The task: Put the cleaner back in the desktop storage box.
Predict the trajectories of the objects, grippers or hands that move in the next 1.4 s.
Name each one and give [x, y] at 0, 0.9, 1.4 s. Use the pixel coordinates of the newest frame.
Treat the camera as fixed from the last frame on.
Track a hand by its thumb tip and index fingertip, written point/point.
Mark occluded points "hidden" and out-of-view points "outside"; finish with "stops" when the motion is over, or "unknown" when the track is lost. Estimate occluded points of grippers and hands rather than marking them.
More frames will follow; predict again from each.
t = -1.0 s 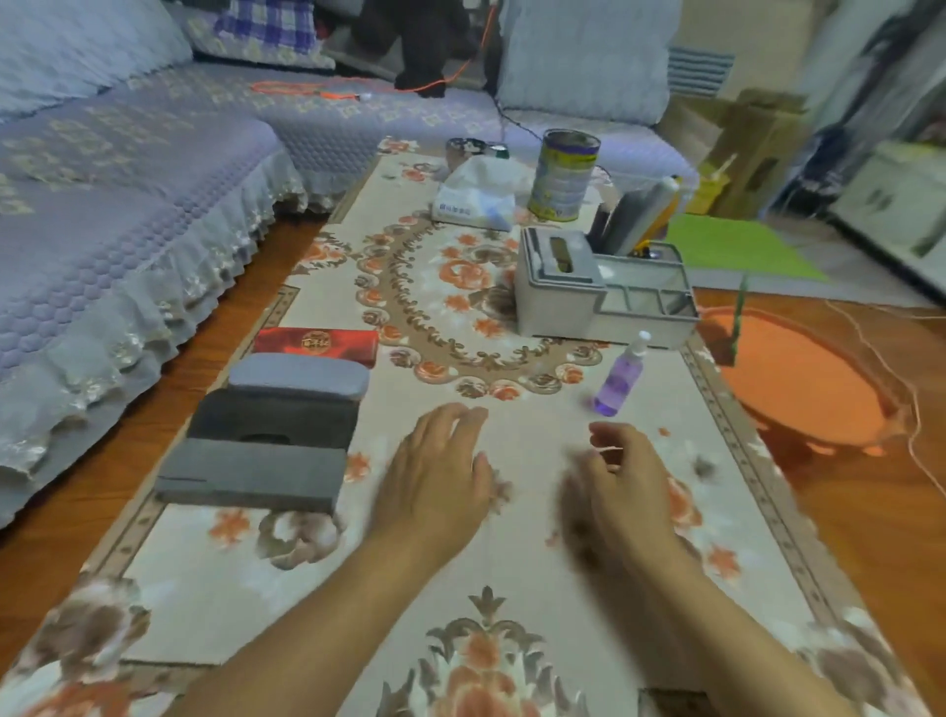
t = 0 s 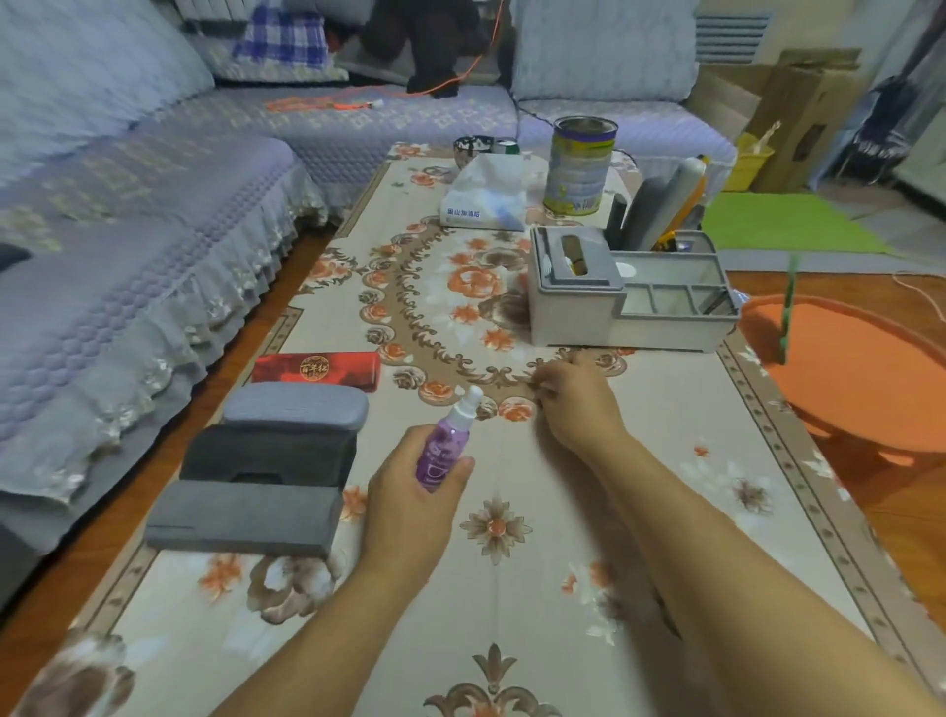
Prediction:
small purple spray bottle: [446, 442] [497, 473] [512, 479]
left hand: [469, 455]/[460, 439] [503, 490]/[498, 461] [513, 510]/[501, 440]
right hand: [543, 390]/[536, 378] [504, 494]/[538, 431] [532, 478]/[563, 431]

